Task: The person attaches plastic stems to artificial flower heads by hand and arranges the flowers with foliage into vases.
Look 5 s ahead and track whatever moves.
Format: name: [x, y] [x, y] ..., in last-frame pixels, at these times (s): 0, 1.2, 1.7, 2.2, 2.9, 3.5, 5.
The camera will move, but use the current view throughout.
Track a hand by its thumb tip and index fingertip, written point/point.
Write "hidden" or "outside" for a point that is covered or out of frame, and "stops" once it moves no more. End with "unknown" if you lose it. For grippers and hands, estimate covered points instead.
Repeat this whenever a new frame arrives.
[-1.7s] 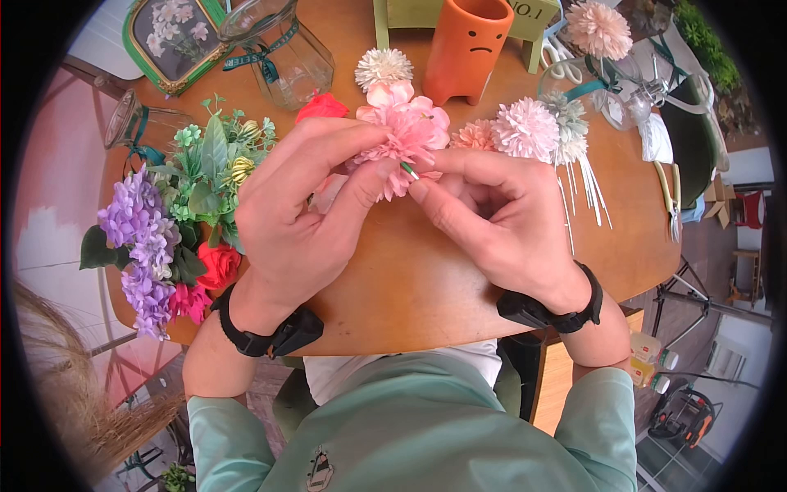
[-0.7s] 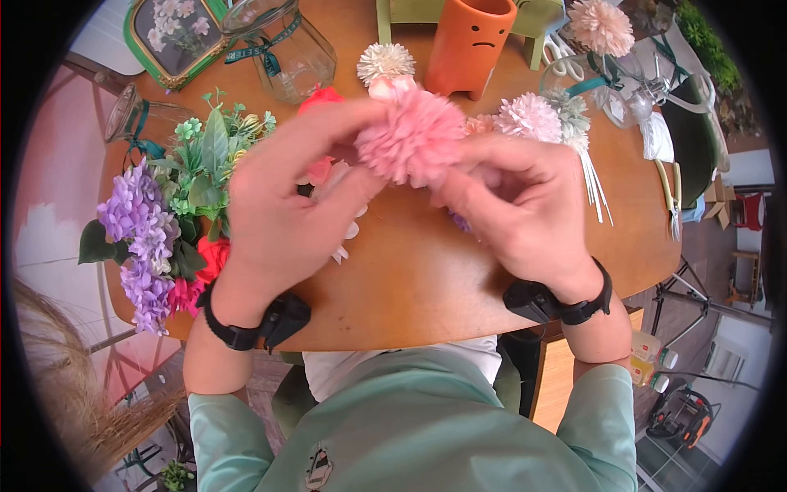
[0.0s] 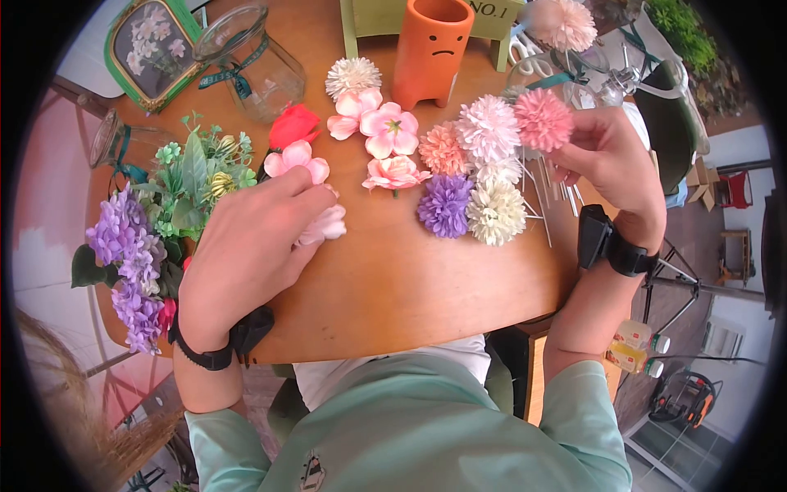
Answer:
pink pompom flower: [542, 119] [529, 133] stops
peach-pink rose head: [296, 162] [324, 95] [349, 133] [344, 133] [366, 153] [370, 186] [372, 159]
white plastic stem: hidden hidden hidden [569, 171] [497, 128] [401, 142] [406, 183]
left hand: [306, 244]/[328, 203] [338, 147]/[341, 105] [342, 162]/[341, 139] [343, 153]/[343, 120] [355, 169]/[357, 132] [359, 209]/[355, 153] [351, 179]/[359, 139]
right hand: [550, 141]/[547, 146] [583, 105]/[592, 131] [563, 176]/[575, 172] [568, 177]/[576, 176] [490, 156]/[471, 133] [402, 177]/[391, 166] [420, 198]/[399, 179]

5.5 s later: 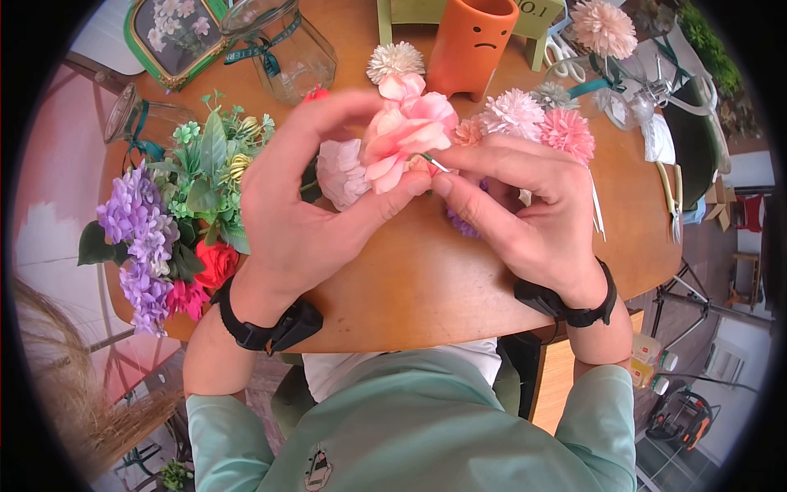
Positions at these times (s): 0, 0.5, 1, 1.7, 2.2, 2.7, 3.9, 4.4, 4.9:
peach-pink rose head: [398, 144] [408, 144] [415, 159] [624, 64] [582, 207] [561, 202] stops
peach-pink rose head: [428, 170] [428, 170] [428, 170] [428, 170] [429, 179] [429, 179] [429, 174] [395, 125] [403, 131]
white plastic stem: [441, 169] [436, 168] [507, 159] [613, 156] [575, 243] stops
white plastic stem: hidden hidden hidden hidden hidden [598, 214] [635, 184] [464, 138] [441, 177]
left hand: [394, 168]/[367, 96] [385, 173]/[380, 123] [390, 176]/[397, 150] [398, 176]/[413, 130] [409, 202]/[419, 180] [409, 203]/[418, 180] [409, 198]/[420, 171] [394, 164]/[388, 114] [395, 174]/[397, 122]
right hand: [450, 183]/[439, 160] [443, 182]/[435, 167] [444, 183]/[430, 175] [613, 122]/[613, 93] [592, 228]/[591, 224] [601, 203]/[610, 187] [644, 160]/[636, 160] [484, 180]/[471, 152] [465, 200]/[442, 167]

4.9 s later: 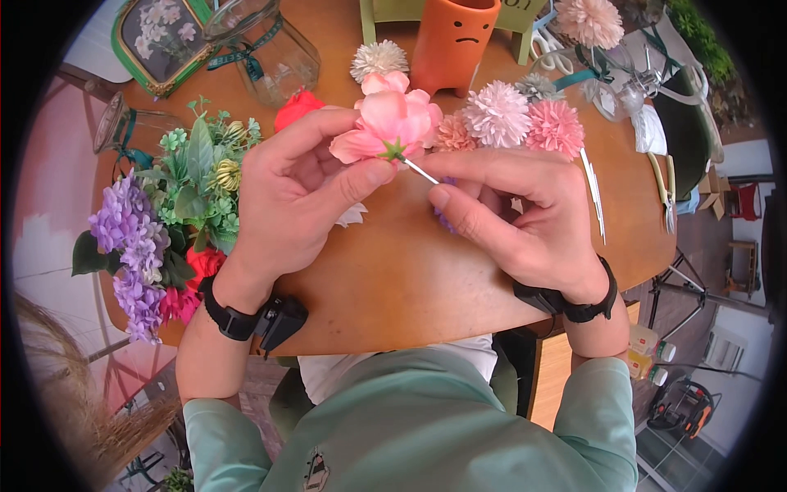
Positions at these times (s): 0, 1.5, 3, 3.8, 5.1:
peach-pink rose head: [384, 129] [402, 153] [556, 148] [513, 186] hidden
peach-pink rose head: [415, 117] [415, 117] [366, 116] [377, 124] [393, 140]
white plastic stem: [425, 175] [429, 185] hidden [545, 201] hidden
white plastic stem: hidden hidden hidden [589, 174] [455, 157]
left hand: [377, 173]/[378, 121] [382, 189]/[387, 154] [372, 163]/[376, 144] [379, 164]/[389, 148] [386, 167]/[380, 133]
right hand: [449, 197]/[424, 164] [440, 199]/[429, 182] [567, 177]/[555, 176] [589, 165]/[600, 162] [444, 166]/[439, 148]

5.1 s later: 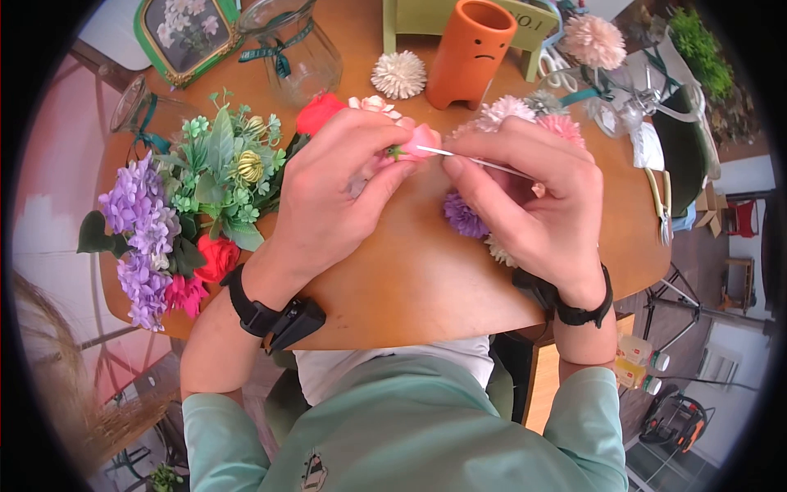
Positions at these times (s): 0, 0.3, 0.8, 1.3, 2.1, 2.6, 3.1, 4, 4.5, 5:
peach-pink rose head: [413, 144] [414, 147] [398, 145] [399, 144] [382, 141] [391, 142] [393, 143] [396, 139] [396, 140] [404, 147]
white plastic stem: [473, 161] [446, 170] [435, 174] [435, 175] [420, 183] [460, 171] [465, 171] [470, 181] [466, 187] [456, 187]
left hand: [406, 168]/[405, 136] [404, 177]/[408, 149] [397, 177]/[405, 153] [397, 178]/[406, 153] [390, 177]/[396, 169] [398, 175]/[396, 158] [396, 172]/[393, 140] [396, 171]/[394, 152] [400, 168]/[401, 159] [400, 171]/[404, 166]
right hand: [464, 168]/[460, 152] [454, 179]/[446, 163] [449, 185]/[441, 170] [448, 185]/[439, 170] [442, 201]/[442, 191] [449, 177]/[450, 162] [453, 178]/[454, 166] [459, 180]/[455, 173] [458, 188]/[451, 180] [454, 191]/[451, 183]

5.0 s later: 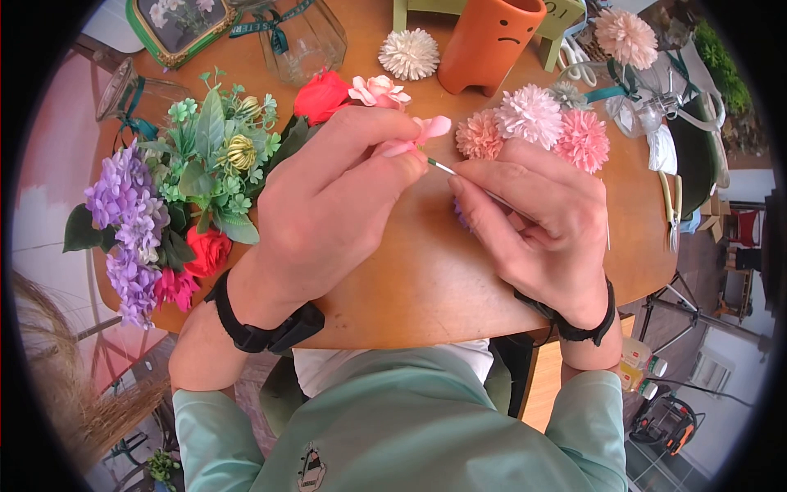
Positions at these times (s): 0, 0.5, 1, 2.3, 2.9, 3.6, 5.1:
peach-pink rose head: [416, 135] [426, 148] [449, 84] [424, 135] [468, 74] [447, 111] [447, 111]
peach-pink rose head: [378, 92] [378, 92] [378, 92] [378, 92] [378, 92] [397, 127] [395, 105]
white plastic stem: [473, 184] [483, 195] [502, 125] [446, 164] [511, 115] hidden [486, 180]
left hand: [410, 163]/[415, 158] [406, 169]/[420, 163] [384, 128]/[391, 63] [395, 158]/[414, 136] [368, 101]/[381, 61] [381, 147]/[380, 130] [382, 131]/[362, 131]
right hand: [471, 189]/[469, 180] [463, 191]/[462, 181] [503, 142]/[508, 123] [458, 177]/[459, 168] [513, 127]/[518, 111] [502, 125]/[518, 130] [589, 156]/[578, 130]

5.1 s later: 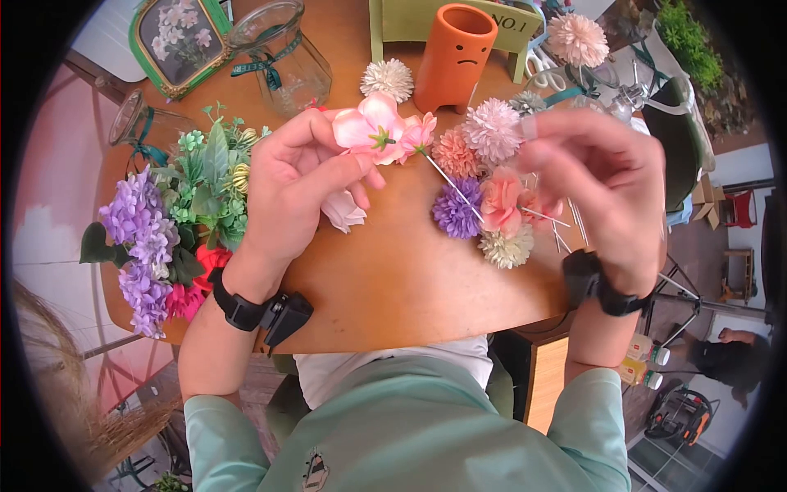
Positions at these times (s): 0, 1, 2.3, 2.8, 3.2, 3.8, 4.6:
peach-pink rose head: [370, 130] [370, 127] [376, 133] [379, 141] [380, 139] [387, 195] [387, 195]
cream pompom flower head: [386, 79] [386, 79] [386, 79] [386, 79] [386, 79] [386, 79] [341, 90]
white plastic stem: [531, 140] [439, 166] [435, 169] [405, 160] [445, 170] [448, 238] [448, 238]
left hand: [361, 152]/[344, 153] [366, 146]/[360, 138] [371, 166]/[365, 148] [378, 172]/[365, 168] [376, 162]/[366, 157] [380, 151]/[371, 130] [334, 111]/[345, 63]
right hand: [534, 152]/[524, 132] [421, 167]/[412, 153] [427, 176]/[422, 157] [420, 176]/[418, 159] [425, 174]/[426, 158] [546, 79]/[547, 92] [566, 195]/[575, 197]

